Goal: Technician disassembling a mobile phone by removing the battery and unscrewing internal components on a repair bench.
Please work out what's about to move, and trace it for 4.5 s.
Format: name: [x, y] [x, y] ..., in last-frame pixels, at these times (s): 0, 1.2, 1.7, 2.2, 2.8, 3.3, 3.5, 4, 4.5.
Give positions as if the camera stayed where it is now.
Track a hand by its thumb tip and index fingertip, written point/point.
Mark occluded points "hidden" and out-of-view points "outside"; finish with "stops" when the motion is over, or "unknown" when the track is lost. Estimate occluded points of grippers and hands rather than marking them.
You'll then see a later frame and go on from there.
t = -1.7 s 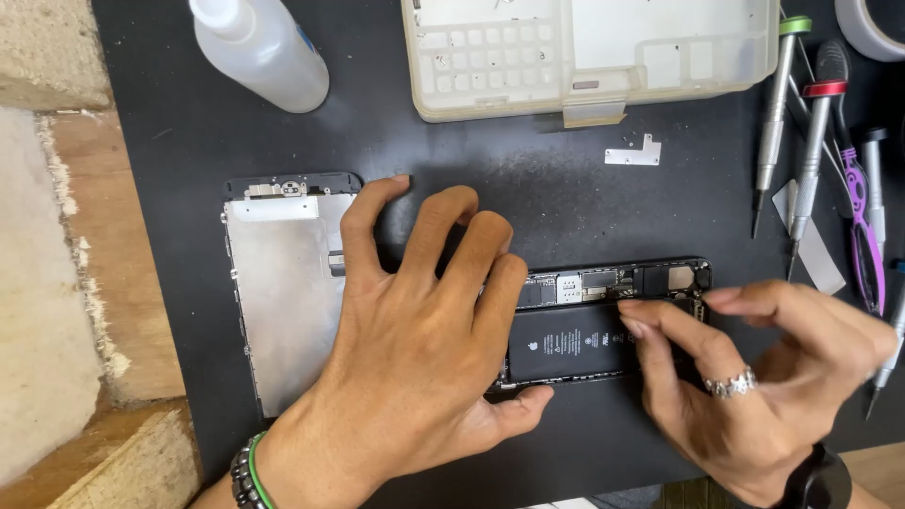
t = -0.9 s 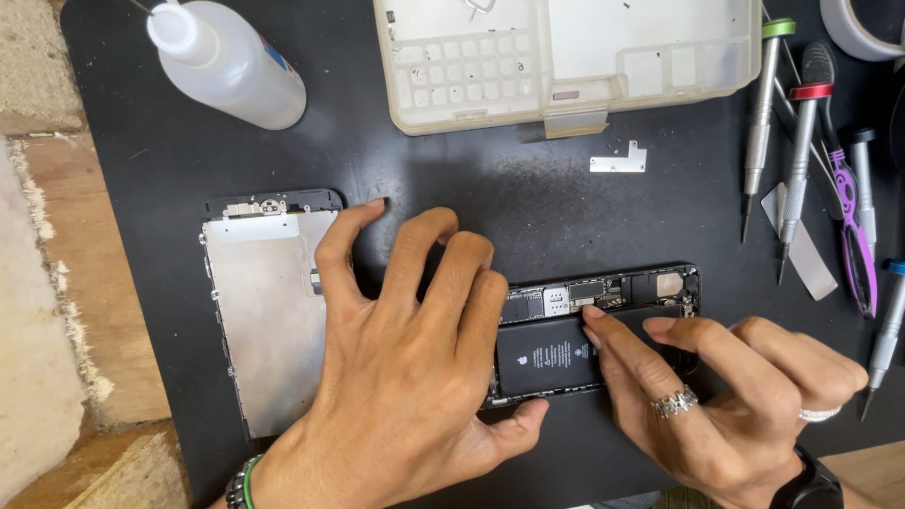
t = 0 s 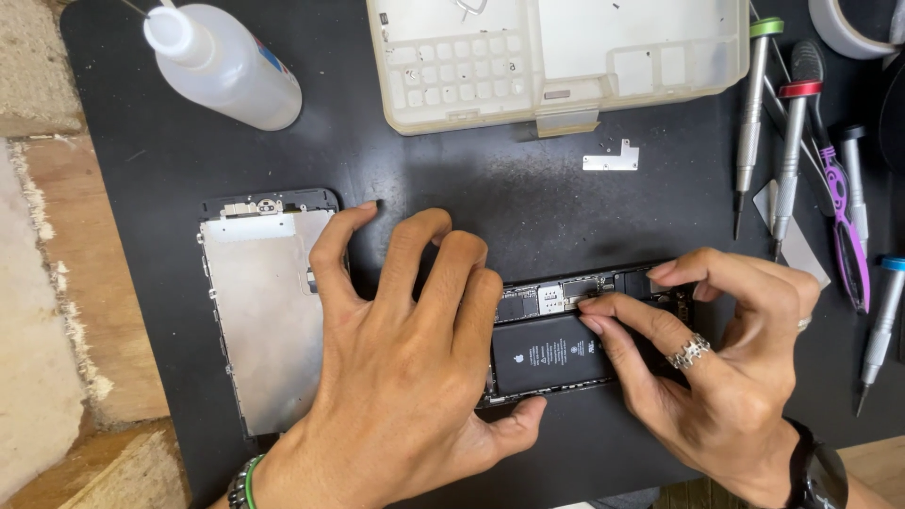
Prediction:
opened phone body: [566, 334] [581, 333] [587, 338] stops

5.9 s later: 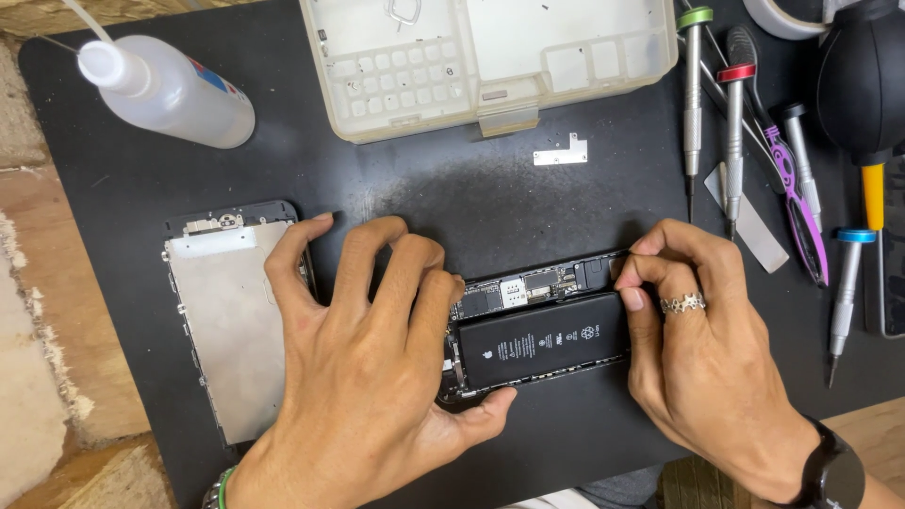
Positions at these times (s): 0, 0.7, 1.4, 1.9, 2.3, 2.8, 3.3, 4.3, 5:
black phone battery: [549, 341] [556, 356] [659, 352] [738, 217] [733, 214] [737, 211] [752, 207] [675, 168] [226, 350]
opened phone body: [544, 328] [546, 325] [545, 319] [535, 313] [531, 315] [535, 312] [557, 301] stops
left hand: [510, 378]/[440, 303] [510, 381]/[439, 304] [516, 389]/[440, 306] [510, 406]/[467, 284] [494, 419]/[486, 295] [441, 418]/[488, 288] [433, 377]/[500, 271] unknown
right hand: [641, 279]/[637, 278] [625, 333]/[651, 317] [638, 347]/[650, 333] [785, 242]/[815, 224] [770, 237]/[801, 214] [779, 237]/[803, 209] [787, 237]/[811, 206] [748, 153]/[784, 126] [291, 249]/[250, 195]

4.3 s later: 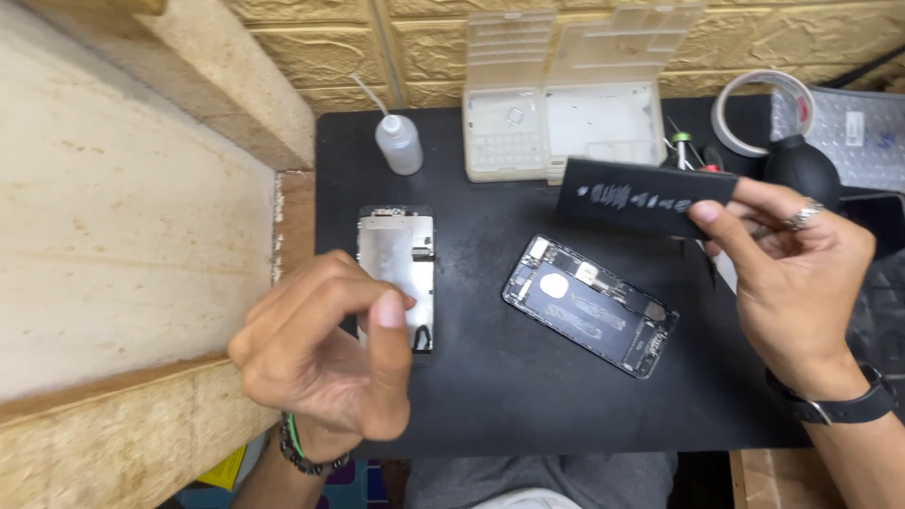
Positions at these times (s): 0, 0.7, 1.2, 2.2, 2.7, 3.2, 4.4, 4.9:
black phone battery: [648, 199] [428, 248] [412, 244] [601, 110] [597, 114] [585, 123] [379, 279] [379, 280]
left hand: [388, 291]/[401, 320] [352, 356]/[359, 365] [353, 350]/[357, 345] [367, 341]/[375, 342] [369, 341]/[379, 343] [367, 344]/[378, 346] [389, 313]/[345, 276] [389, 309]/[348, 278]
right hand: [698, 205]/[719, 193] [449, 213]/[433, 188] [436, 194]/[420, 168] [650, 98]/[651, 70] [620, 154]/[654, 86] [630, 119]/[636, 85] [378, 232]/[375, 217] [383, 226]/[376, 217]

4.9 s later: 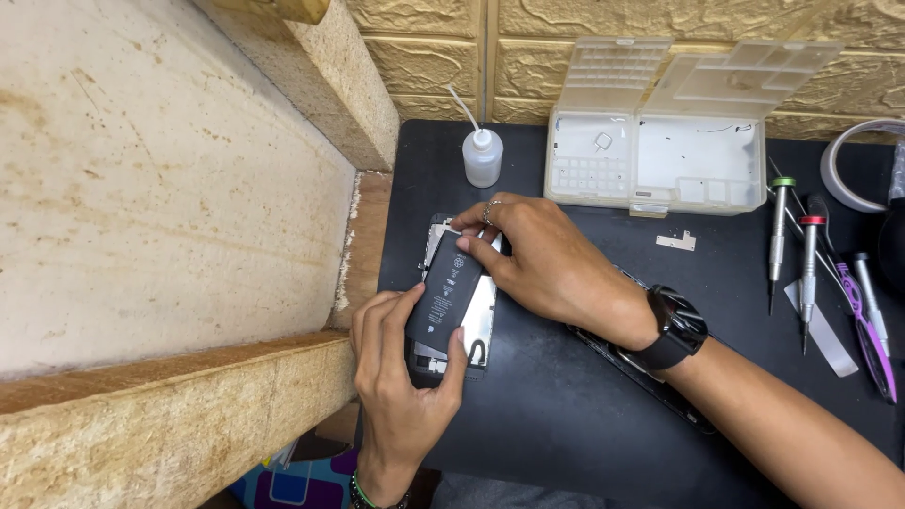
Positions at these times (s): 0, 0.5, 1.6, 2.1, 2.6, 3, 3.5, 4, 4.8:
opened phone body: [646, 368] [646, 368] [646, 368] [646, 368] [656, 351] [648, 355] [650, 354] [645, 342] [653, 353]
green-capped screwdriver: [776, 243] [776, 243] [776, 243] [776, 243] [776, 243] [776, 243] [776, 243] [776, 243] [776, 214]
left hand: [456, 324]/[422, 288] [458, 328]/[421, 294] [678, 236]/[631, 290] [572, 217]/[556, 248] [647, 372]/[630, 252] [625, 374]/[619, 261] [618, 351]/[606, 265] [617, 327]/[597, 257] [607, 251]/[613, 241]
right hand: [460, 240]/[452, 229] [559, 261]/[548, 222] [843, 373]/[857, 381] [830, 361]/[846, 374] [726, 414]/[779, 356] [684, 429]/[746, 352] [662, 452]/[739, 387] [680, 429]/[728, 399] [768, 223]/[838, 167]

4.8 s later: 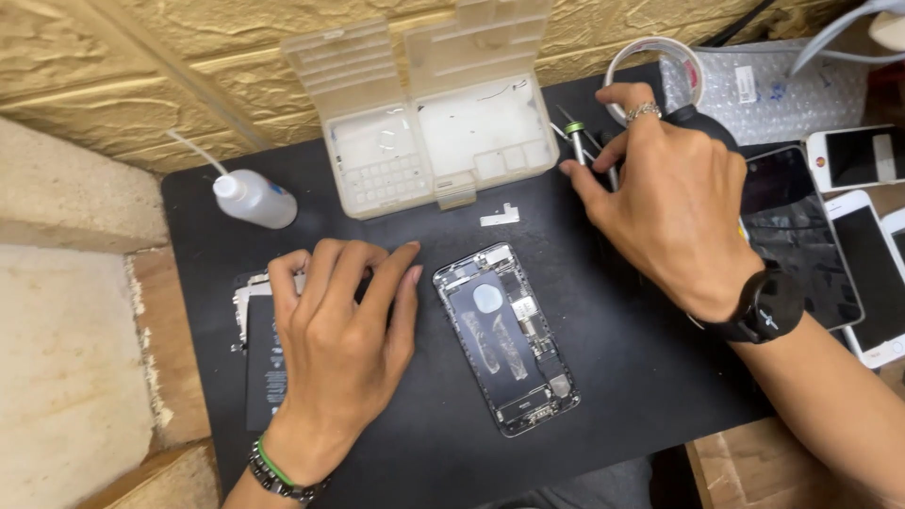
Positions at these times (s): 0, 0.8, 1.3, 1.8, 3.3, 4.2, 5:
opened phone body: [506, 339] [506, 339] [506, 339] [509, 334] [484, 328] [477, 333] [473, 342]
green-capped screwdriver: [581, 156] [589, 156] [624, 191] [635, 210] [681, 239] [651, 259] [618, 318]
left hand: [409, 262]/[413, 249] [414, 269]/[407, 284] [449, 289]/[418, 262] [481, 326]/[448, 267] [437, 319]/[422, 282] [412, 313]/[431, 270] [399, 308]/[417, 290]
right hand: [573, 169]/[610, 98] [587, 158]/[604, 88] [617, 174]/[648, 145] [612, 216]/[673, 192] [627, 234]/[667, 227] [597, 256]/[667, 244] [553, 331]/[634, 308]

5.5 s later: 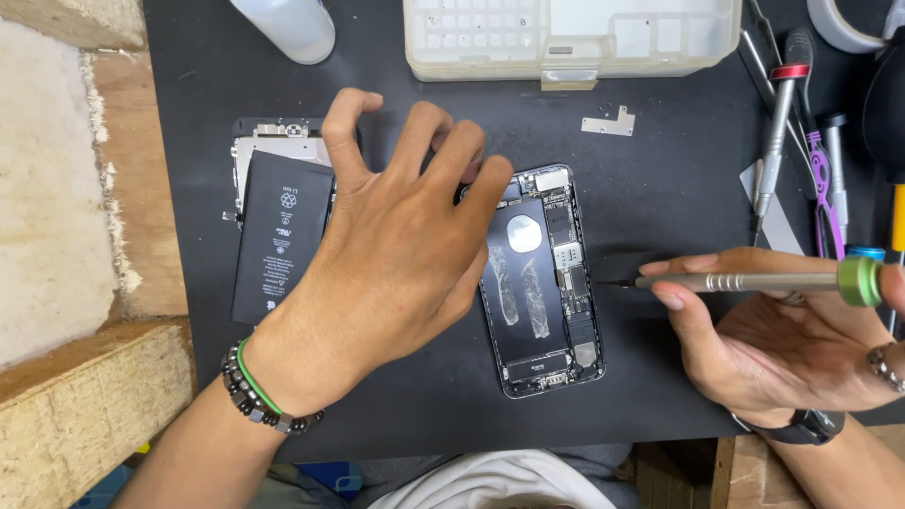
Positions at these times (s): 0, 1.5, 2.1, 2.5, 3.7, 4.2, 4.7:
green-capped screwdriver: [747, 283] [705, 303] [688, 303] [662, 310] [660, 317] [670, 307] [670, 306]
left hand: [458, 219]/[484, 189] [469, 217]/[479, 177] [472, 221]/[478, 179] [475, 221]/[478, 179] [459, 222]/[482, 170] stops
right hand: [651, 278]/[742, 304] [783, 307]/[660, 293] [762, 308]/[640, 280] [725, 333]/[631, 278] [718, 337]/[649, 296] [630, 324]/[638, 285] [665, 326]/[648, 286]

